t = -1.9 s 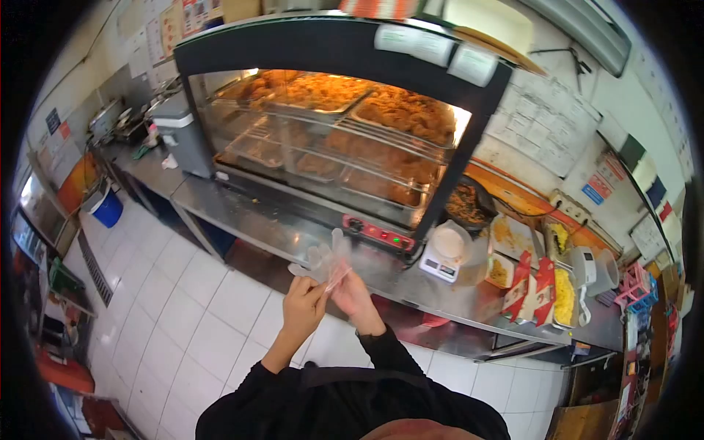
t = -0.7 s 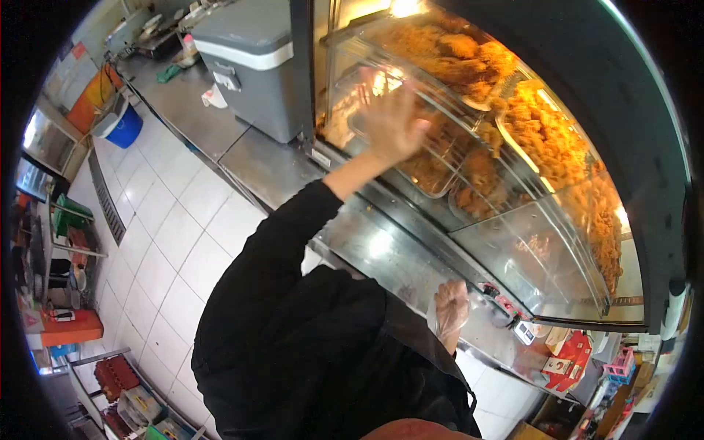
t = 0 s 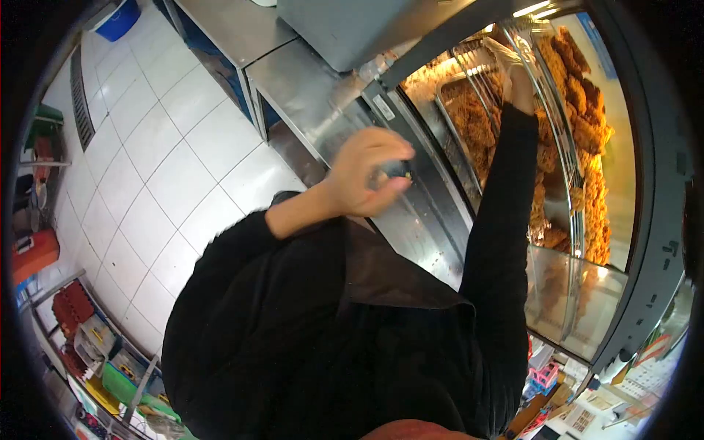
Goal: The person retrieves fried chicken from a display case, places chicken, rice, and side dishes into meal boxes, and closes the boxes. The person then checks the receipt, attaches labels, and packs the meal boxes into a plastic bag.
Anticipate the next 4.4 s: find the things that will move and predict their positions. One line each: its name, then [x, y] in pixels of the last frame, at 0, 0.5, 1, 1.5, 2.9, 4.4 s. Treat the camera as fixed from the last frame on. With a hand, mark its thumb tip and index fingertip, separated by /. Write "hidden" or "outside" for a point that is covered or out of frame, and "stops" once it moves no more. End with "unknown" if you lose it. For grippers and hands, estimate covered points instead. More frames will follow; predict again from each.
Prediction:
sliding glass door: [567, 297] [567, 297] [567, 297] [567, 297] [568, 199] hidden
fried chicken piece: hidden hidden hidden [527, 111] [554, 341] [542, 309]
fried chicken piece: hidden hidden hidden [510, 91] [556, 334] [553, 303]
left hand: [406, 178]/[410, 152] [260, 161]/[254, 146] [274, 165]/[273, 150] [323, 161]/[329, 147] [554, 259]/[573, 243] [474, 366]/[477, 372]
right hand: [502, 78]/[511, 64] [518, 58]/[524, 45] [517, 68]/[531, 55] [506, 118]/[519, 96] [556, 340]/[560, 334] [566, 300]/[572, 292]

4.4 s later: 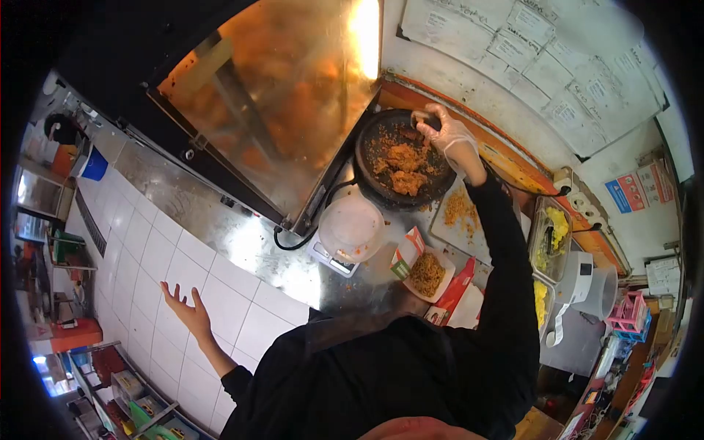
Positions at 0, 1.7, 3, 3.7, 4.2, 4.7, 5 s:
fried chicken piece: [408, 183] [408, 183] [408, 183] [401, 175] [426, 174] [504, 284] [467, 303]
black stone pestle: [422, 121] [415, 158] [441, 138] [447, 159] stops
left hand: [193, 290]/[162, 283] [187, 292]/[154, 285] [334, 253]/[311, 238] [327, 265]/[305, 243] [303, 269]/[282, 248] [314, 256]/[294, 232] [311, 259]/[293, 234]
right hand: [423, 125]/[435, 107] [406, 161]/[408, 155] [440, 157]/[442, 134] [393, 178]/[406, 166] [429, 160]/[435, 163] [517, 271]/[519, 264] [476, 291]/[481, 290]

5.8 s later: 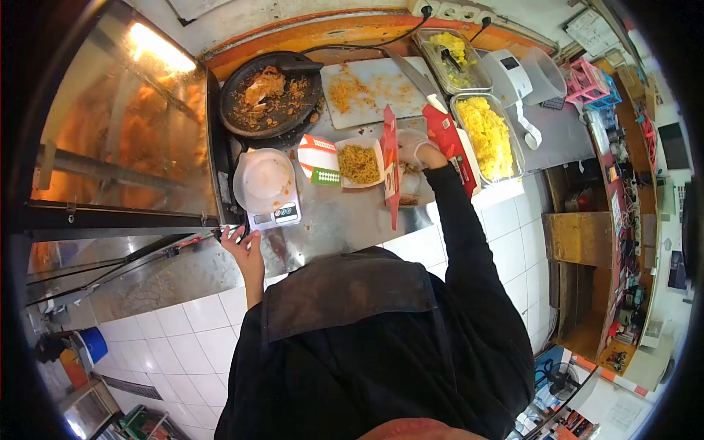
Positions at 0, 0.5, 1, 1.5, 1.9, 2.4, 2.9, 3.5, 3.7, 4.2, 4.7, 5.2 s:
fried chicken piece: [264, 86] [264, 86] [256, 94] [259, 104] [259, 88] [458, 70] [454, 144] stops
clear plastic glove: hidden hidden hidden hidden hidden hidden hidden hidden [431, 82] [278, 38] [226, 98] [233, 95]
left hand: [257, 233]/[229, 226] [253, 235]/[224, 227] [232, 268]/[206, 267] [224, 274]/[202, 275] [226, 276]/[202, 278] [260, 253]/[232, 246] [306, 230]/[273, 221] [384, 167]/[341, 138] [455, 157]/[444, 112] [236, 45]/[199, 26] [217, 77]/[176, 66] [105, 333]/[119, 183]
right hand: [390, 152]/[389, 144] [394, 163]/[392, 157] [261, 106]/[245, 95] [258, 115]/[248, 105] [255, 97]/[252, 91] [458, 72]/[442, 59] [466, 151]/[451, 134] [456, 114]/[453, 95] [437, 78]/[452, 53] [287, 197]/[274, 157] unknown

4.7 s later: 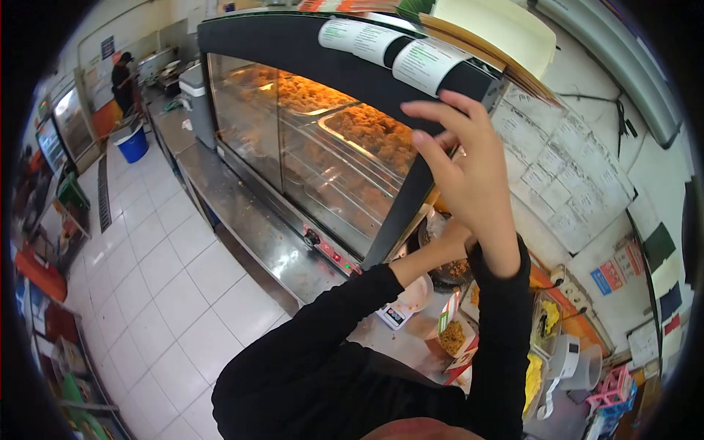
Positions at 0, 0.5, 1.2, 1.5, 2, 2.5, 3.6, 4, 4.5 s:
white paper receipt: [427, 64] [470, 240] [556, 347] [576, 346] [598, 326] [550, 330] [542, 329] stops
black serving scoop: [546, 324] [546, 324] [546, 324] [546, 324] [546, 324] [546, 319] [556, 310] [540, 315] [539, 337]
left hand: [488, 228]/[484, 198] [480, 255]/[518, 245] [567, 342]/[566, 340] [584, 345]/[580, 343] [598, 330]/[597, 327] [539, 335]/[538, 325] [533, 335]/[533, 323] stops
right hand: [424, 138]/[418, 112] [479, 296]/[477, 283] [603, 422]/[608, 433] [612, 404]/[617, 413] [576, 327]/[575, 325] [542, 320]/[546, 329] [551, 317]/[558, 305] [539, 318]/[539, 315] [541, 343]/[539, 343]

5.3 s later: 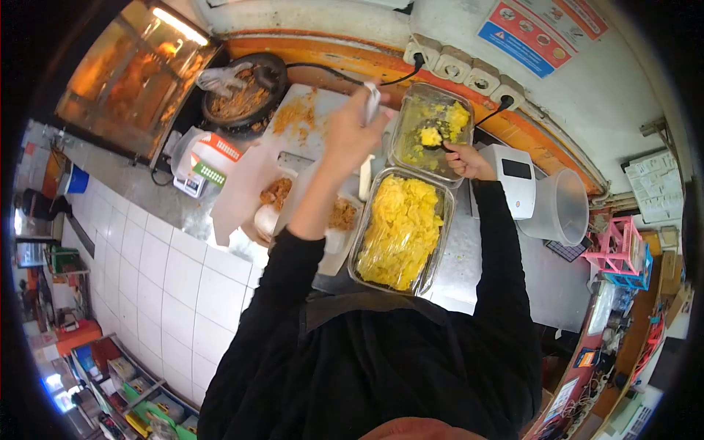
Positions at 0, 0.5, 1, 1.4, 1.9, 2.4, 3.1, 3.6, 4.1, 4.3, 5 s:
red and white meal box: [336, 231] [336, 231] [336, 231] [336, 231] [336, 231] [336, 231] [336, 231] [336, 231] [326, 221] [332, 221] [333, 210]
white paper receipt: [372, 102] [211, 205] [189, 222] [189, 241] [197, 252] [231, 258] [232, 245] [226, 244] [299, 265] [305, 269] [293, 280]
black serving scoop: [433, 140] [311, 174] [331, 252] [336, 253] [406, 181] [452, 117] [412, 136] [409, 151] [404, 131] [310, 159] [277, 230]
left hand: [384, 115]/[370, 85] [219, 216]/[206, 194] [202, 225]/[194, 206] [202, 242]/[190, 224] [203, 253]/[198, 229] [240, 252]/[229, 227] [241, 243]/[233, 217] [238, 243]/[227, 223] [306, 270]/[310, 251] [315, 275]/[319, 253] [302, 286]/[306, 271]
right hand: [447, 143]/[454, 152] [327, 181]/[333, 197] [339, 258]/[338, 268] [340, 267]/[344, 252] [415, 190]/[412, 199] [452, 129]/[450, 109] [414, 141]/[416, 135] [422, 150]/[430, 156] [414, 130]/[428, 141] [316, 150]/[321, 157] [279, 244]/[277, 224]

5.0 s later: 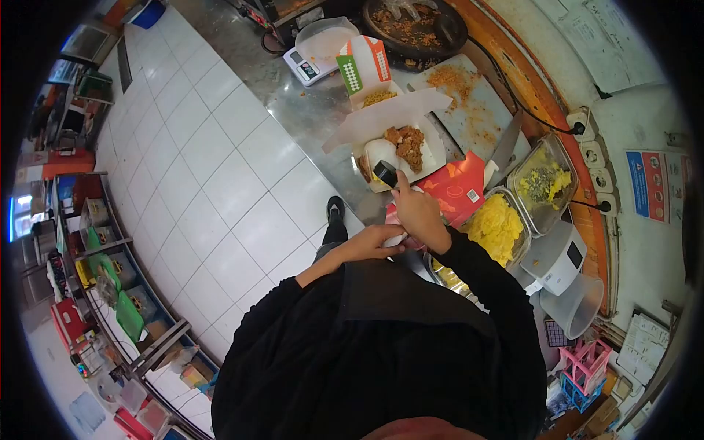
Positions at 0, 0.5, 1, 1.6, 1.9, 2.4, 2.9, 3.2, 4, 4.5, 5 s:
fried chicken piece: [406, 144] [406, 144] [406, 144] [406, 144] [359, 163] [356, 160] [346, 162] [408, 209] [519, 350] stops
fried chicken piece: [444, 191] [444, 191] [444, 191] [444, 191] [436, 188] [433, 195] [457, 191] [515, 277] [522, 385] [530, 375] [530, 375]
red and white meal box: [396, 152] [396, 152] [396, 152] [357, 187] [346, 181] [340, 174] [329, 176] [384, 220] [514, 346] stops
red and white meal box: [449, 192] [445, 196] [432, 209] [426, 211] [420, 198] [412, 207] [434, 199] [495, 272] [521, 379] [529, 371] [529, 371]
white paper receipt: [394, 239] [394, 241] [344, 202] [323, 221] [314, 229] [306, 223] [295, 229] [327, 255] [495, 340] [517, 336] [507, 359]
black serving scoop: [386, 174] [401, 163] [554, 194] [542, 179] stops
left hand: [403, 251]/[411, 238] [403, 250]/[417, 233] [359, 183]/[359, 183] [324, 206]/[318, 197] [312, 207]/[318, 203] [304, 200]/[314, 193] [288, 208]/[300, 199] [326, 239]/[343, 215] [507, 342]/[511, 329] [514, 351]/[515, 332] [514, 360]/[517, 344]
right hand: [395, 194]/[403, 172] [413, 181]/[414, 165] [553, 207]/[558, 205] [453, 182]/[453, 179] [452, 173]/[454, 173] [442, 176]/[435, 171] [480, 179]/[466, 174] [535, 279]/[526, 265] [529, 385]/[526, 378] [562, 369]/[566, 369] [571, 328]/[574, 324]

